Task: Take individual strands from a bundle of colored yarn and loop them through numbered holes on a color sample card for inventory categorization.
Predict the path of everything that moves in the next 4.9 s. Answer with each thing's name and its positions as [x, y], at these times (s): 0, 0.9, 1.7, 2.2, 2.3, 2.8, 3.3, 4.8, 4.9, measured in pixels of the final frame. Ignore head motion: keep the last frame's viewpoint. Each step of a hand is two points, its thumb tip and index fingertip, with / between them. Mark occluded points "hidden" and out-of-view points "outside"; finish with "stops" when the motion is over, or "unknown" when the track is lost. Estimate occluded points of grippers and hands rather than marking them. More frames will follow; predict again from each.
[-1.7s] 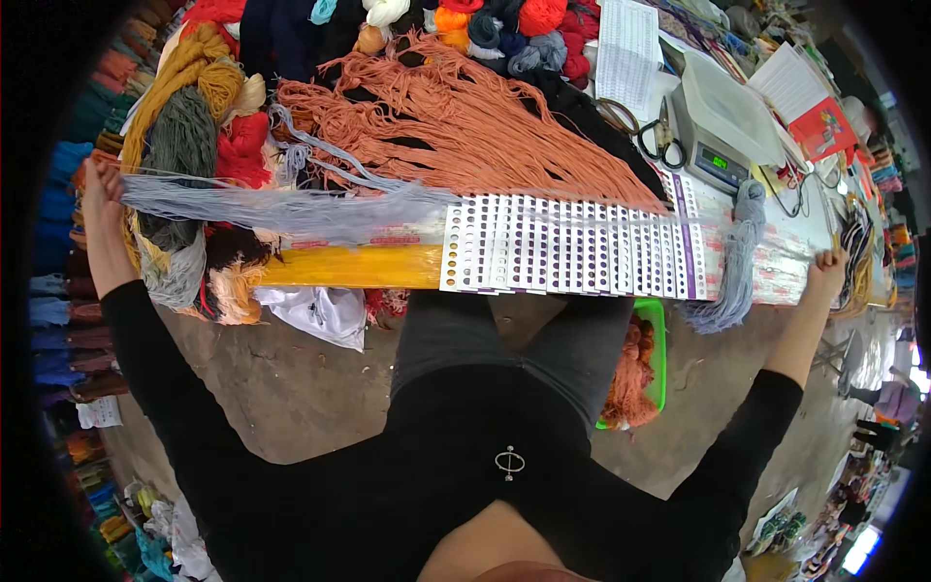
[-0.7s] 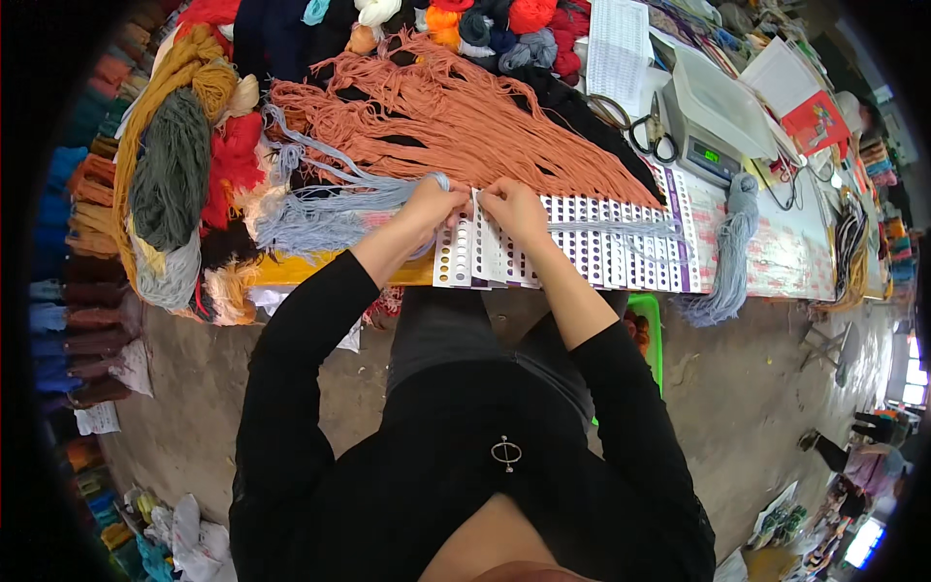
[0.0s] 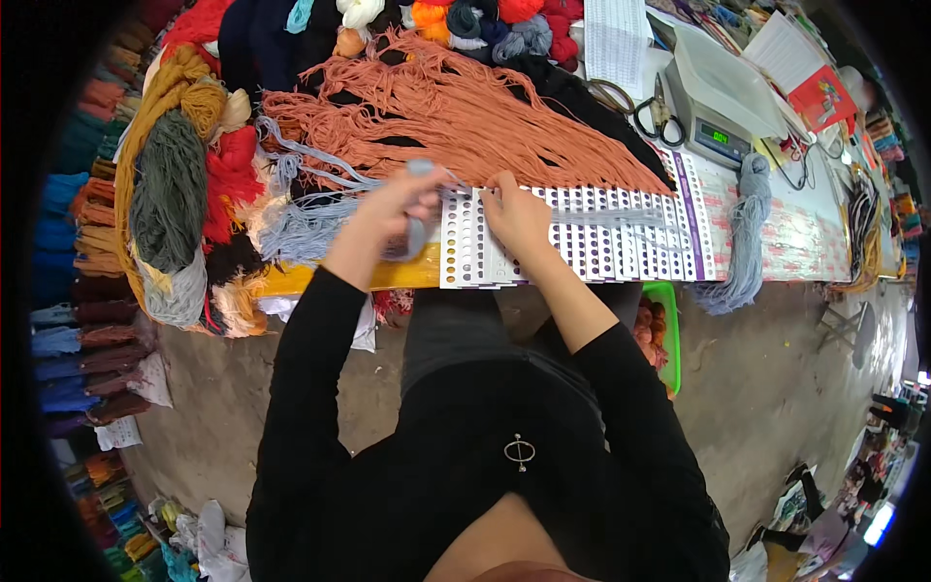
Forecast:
light blue yarn bundle: [323, 227] [278, 218] [347, 220] [347, 221] [347, 221] [343, 226] [353, 235] [281, 206] [301, 219]
light blue yarn strand: [575, 218] [355, 177] hidden hidden hidden hidden hidden hidden hidden
light blue yarn strand: hidden hidden hidden hidden hidden hidden hidden [694, 205] [671, 211]
left hand: [433, 169]/[437, 177] [243, 138]/[255, 146] [417, 158]/[462, 159] [423, 156]/[468, 158] [421, 154]/[467, 156] [425, 153]/[468, 170] [454, 168]/[505, 194] [335, 145]/[367, 143] [376, 153]/[413, 158]
right hand: [483, 196]/[495, 188] [469, 209]/[487, 194] [487, 202]/[479, 213] [498, 206]/[491, 218] [498, 206]/[491, 218] [475, 232]/[463, 243] [471, 211]/[465, 206] [627, 153]/[629, 144] [583, 163]/[585, 157]

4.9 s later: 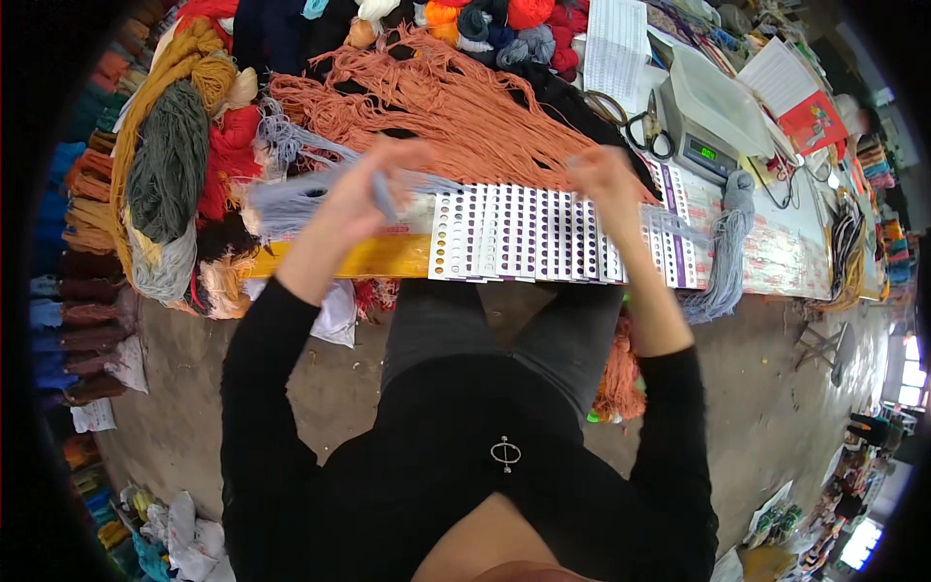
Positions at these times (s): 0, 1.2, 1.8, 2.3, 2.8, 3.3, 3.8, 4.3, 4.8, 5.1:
light blue yarn bundle: [305, 196] [346, 202] [317, 200] [343, 197] [350, 182] [350, 181] [334, 183] [337, 184] [332, 192] [316, 195]
light blue yarn strand: [658, 218] [596, 223] [557, 209] [402, 156] [375, 157] [378, 159] [382, 152] [381, 159] stops
left hand: [385, 140]/[419, 149] [470, 191]/[472, 201] [416, 127]/[431, 136] [319, 131]/[332, 130] [444, 188]/[447, 173] [430, 191]/[433, 182] [417, 163]/[419, 151] [418, 183]/[419, 174] [403, 152]/[424, 158] [335, 144]/[352, 152]
right hand: [578, 168]/[580, 163] [489, 187]/[494, 195] [492, 194]/[501, 189] [478, 201]/[498, 189] [479, 202]/[496, 190] [479, 201]/[498, 190] [465, 204]/[488, 193] stops

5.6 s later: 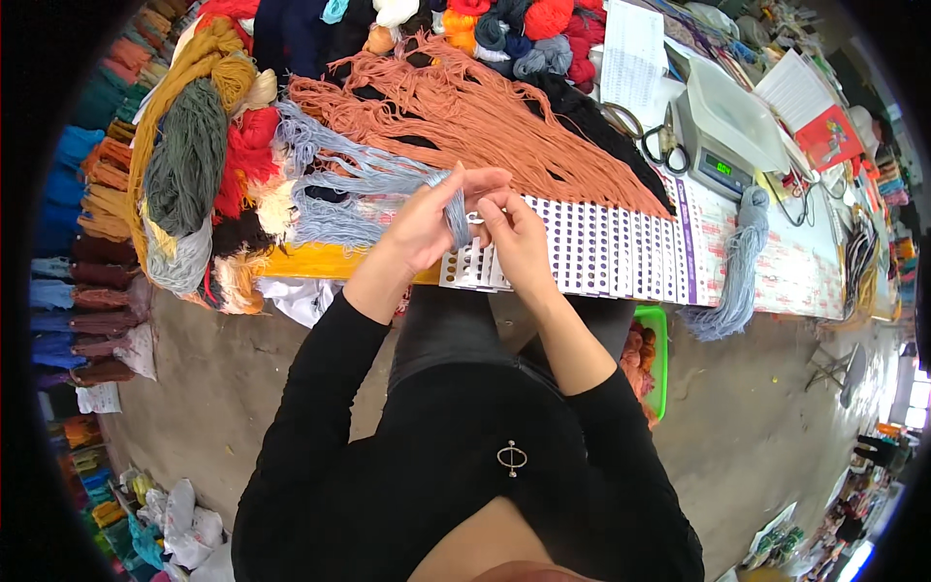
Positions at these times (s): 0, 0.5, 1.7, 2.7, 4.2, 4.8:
light blue yarn strand: hidden hidden hidden hidden [654, 229] [616, 226]
left hand: [458, 165]/[502, 177] [471, 175]/[512, 185] [444, 165]/[486, 178] [461, 172]/[516, 189] [444, 172]/[472, 187] [505, 199]/[508, 201]
right hand: [483, 202]/[478, 208] [483, 214]/[479, 219] [506, 217]/[496, 229] [493, 214]/[490, 222] [566, 186]/[571, 178] [519, 201]/[523, 202]

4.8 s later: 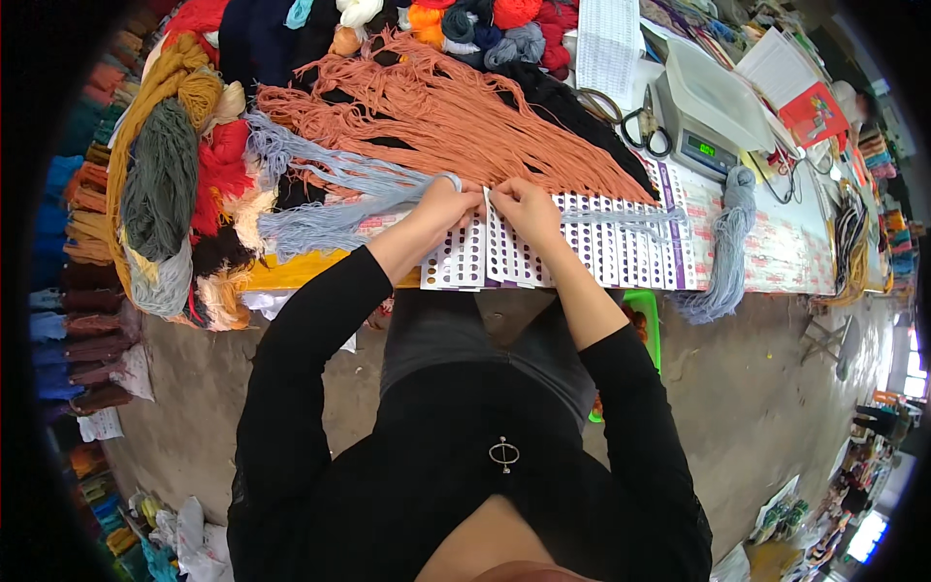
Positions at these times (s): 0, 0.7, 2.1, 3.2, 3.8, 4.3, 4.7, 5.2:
light blue yarn bundle: [349, 218] [324, 222] [357, 226] [357, 226] [360, 226] [368, 234] [368, 234] [362, 226]
light blue yarn strand: [596, 217] [582, 215] [364, 149] hidden hidden hidden hidden hidden
light blue yarn strand: hidden hidden hidden [483, 243] [485, 249] [500, 231] [506, 221] [495, 209]
left hand: [482, 195]/[485, 197] [446, 162]/[449, 176] [462, 168]/[503, 180] [436, 155]/[484, 160] [435, 150]/[492, 163] [454, 164]/[518, 193] [465, 172]/[518, 198] [308, 133]/[318, 167]
right hand: [496, 196]/[501, 196] [491, 198]/[502, 193] [478, 201]/[475, 207] [532, 211]/[517, 227] [535, 212]/[516, 227] [513, 220]/[501, 223] [502, 222]/[495, 225] [614, 193]/[604, 195]

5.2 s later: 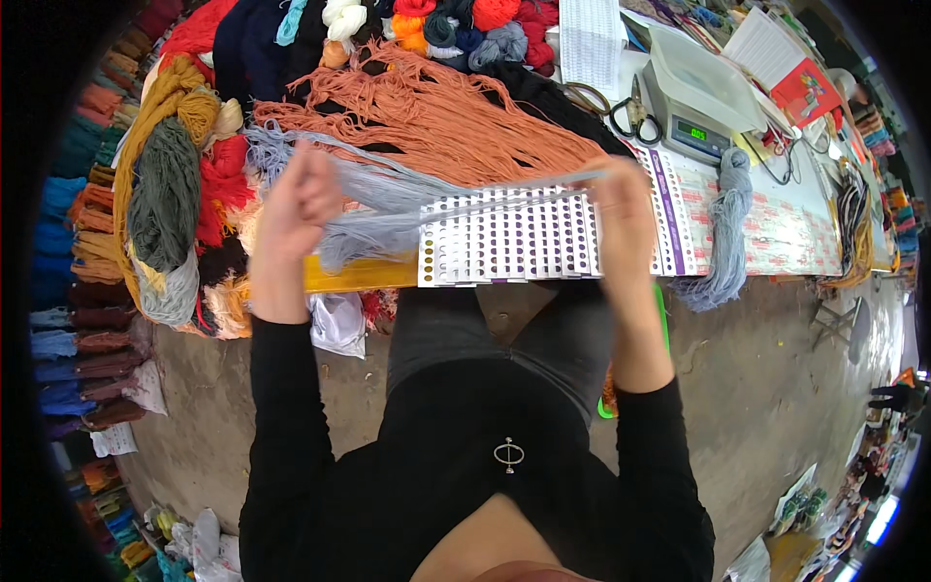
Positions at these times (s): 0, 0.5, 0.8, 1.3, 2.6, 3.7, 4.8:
light blue yarn bundle: [356, 226] [271, 201] [237, 218] [351, 222] [318, 216] [340, 200] [353, 203]
light blue yarn strand: [480, 201] [595, 164] [722, 226] [612, 217] [561, 203] [370, 150] [366, 156]
left hand: [301, 140]/[312, 172] [111, 185]/[118, 179] [81, 175]/[103, 135] [463, 186]/[483, 205] [412, 128]/[431, 123] [435, 179]/[431, 176] [460, 188]/[460, 177]
right hand: [597, 176]/[588, 180] [820, 186]/[817, 188] [846, 185]/[840, 176] [504, 192]/[504, 200] [501, 193]/[507, 188] [487, 204]/[504, 191] [480, 203]/[499, 189]

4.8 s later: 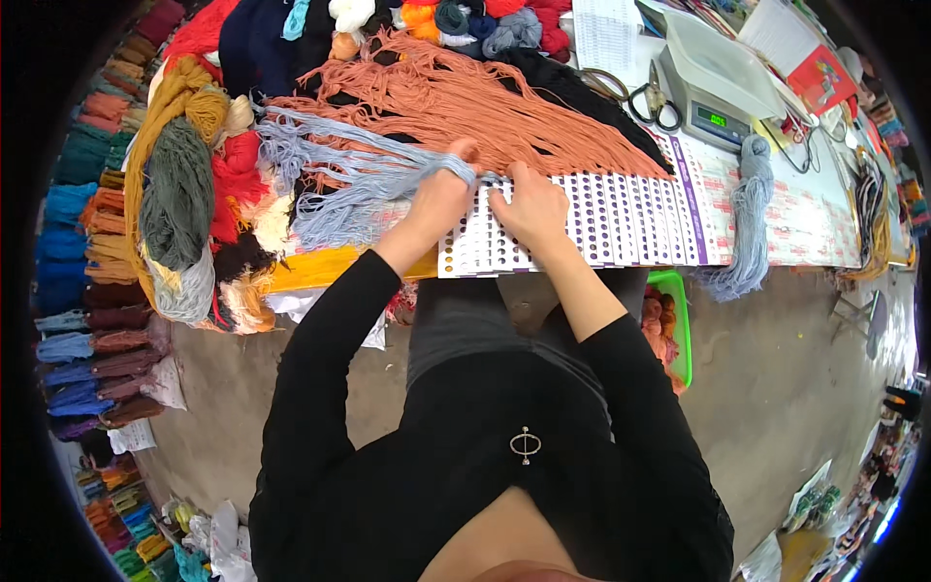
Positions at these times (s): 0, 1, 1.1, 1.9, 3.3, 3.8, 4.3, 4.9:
light blue yarn bundle: [367, 196] [371, 194] [371, 194] [364, 198] [391, 217] stops
left hand: [475, 177]/[475, 166] [482, 184]/[480, 175] [482, 184]/[479, 175] [474, 178]/[474, 169] [484, 149]/[531, 159] [465, 148]/[511, 155] [464, 150]/[513, 161] [462, 150]/[515, 163]
right hand: [496, 191]/[516, 177] [496, 191]/[514, 178] [496, 191]/[513, 178] [496, 191]/[513, 178] [521, 192]/[515, 196] [545, 199]/[534, 212] [547, 200]/[534, 216] [538, 202]/[523, 214]

